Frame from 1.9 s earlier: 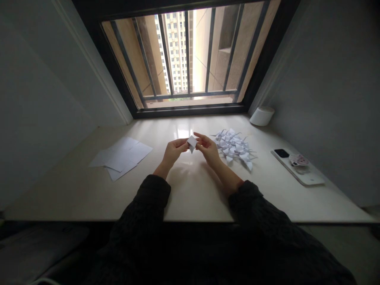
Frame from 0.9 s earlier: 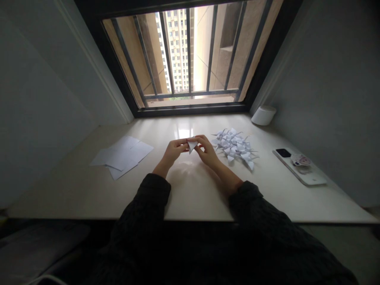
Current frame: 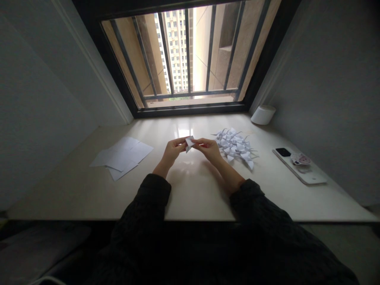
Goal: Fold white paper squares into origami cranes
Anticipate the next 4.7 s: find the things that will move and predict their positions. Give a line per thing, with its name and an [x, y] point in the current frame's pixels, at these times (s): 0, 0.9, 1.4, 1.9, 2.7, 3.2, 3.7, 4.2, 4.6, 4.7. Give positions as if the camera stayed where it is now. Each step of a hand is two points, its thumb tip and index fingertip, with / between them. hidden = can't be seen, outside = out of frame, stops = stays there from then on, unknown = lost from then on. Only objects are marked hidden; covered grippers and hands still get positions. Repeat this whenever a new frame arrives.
left hand: [190, 142]/[191, 137] [189, 142]/[188, 141] [191, 142]/[189, 138] [192, 143]/[193, 143] [190, 141]/[190, 142] [189, 141]/[190, 142] [186, 138]/[187, 139] [188, 141]/[188, 142] [185, 137]/[184, 137] [179, 135]/[180, 136]
right hand: [193, 146]/[191, 141] [195, 143]/[194, 140] [195, 142]/[195, 138] [195, 142]/[194, 138] [193, 144]/[192, 148] [190, 145]/[190, 149] [190, 147]/[188, 150] [189, 148]/[188, 150] [187, 149]/[186, 151] [186, 152]/[186, 155]

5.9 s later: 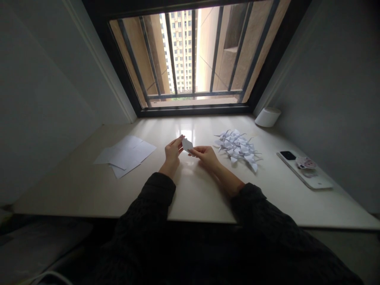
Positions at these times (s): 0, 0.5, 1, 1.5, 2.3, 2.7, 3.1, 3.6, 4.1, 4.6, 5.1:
partly folded white paper crane: [188, 145] [189, 145] [185, 145] [195, 136] [190, 140] [193, 141] [193, 141] [190, 141] [190, 138] [191, 137] [194, 140]
left hand: [184, 135]/[184, 136] [185, 136]/[185, 137] [180, 135]/[180, 136] [179, 133]/[182, 134] [189, 137]/[191, 138] [192, 139]/[193, 139] [191, 139]/[192, 138] [187, 137]/[188, 137] [189, 136]/[189, 133] [195, 140]/[191, 133] [195, 143]/[194, 136]
right hand: [189, 150]/[188, 151] [189, 150]/[189, 151] [186, 154]/[185, 146] [201, 141]/[200, 136] [195, 144]/[196, 140] [199, 141]/[197, 143] [196, 143]/[197, 140] [193, 148]/[198, 133] [196, 143]/[196, 143] [195, 145]/[196, 145] [201, 144]/[200, 141]

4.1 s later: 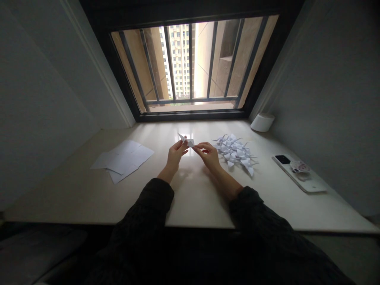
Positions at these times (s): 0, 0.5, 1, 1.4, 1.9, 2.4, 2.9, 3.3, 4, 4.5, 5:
partly folded white paper crane: [188, 142] [189, 142] [192, 145] [195, 149] [194, 150] [191, 148] [190, 148] [190, 148] [186, 150] [184, 149] [186, 152]
left hand: [187, 141]/[187, 138] [192, 145]/[189, 138] [193, 148]/[192, 141] [196, 153]/[196, 148] [197, 155]/[197, 149] [193, 152]/[193, 147] [191, 154]/[192, 149] [192, 149]/[192, 142] [191, 154]/[189, 148] [189, 152]/[188, 147] [190, 152]/[190, 149]

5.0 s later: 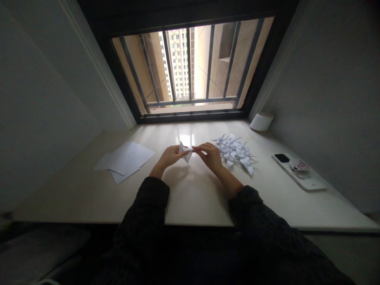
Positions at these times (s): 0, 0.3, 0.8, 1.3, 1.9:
left hand: [189, 152]/[189, 150] [188, 150]/[187, 146] [188, 150]/[189, 143] [188, 152]/[192, 145] [194, 153]/[192, 140]

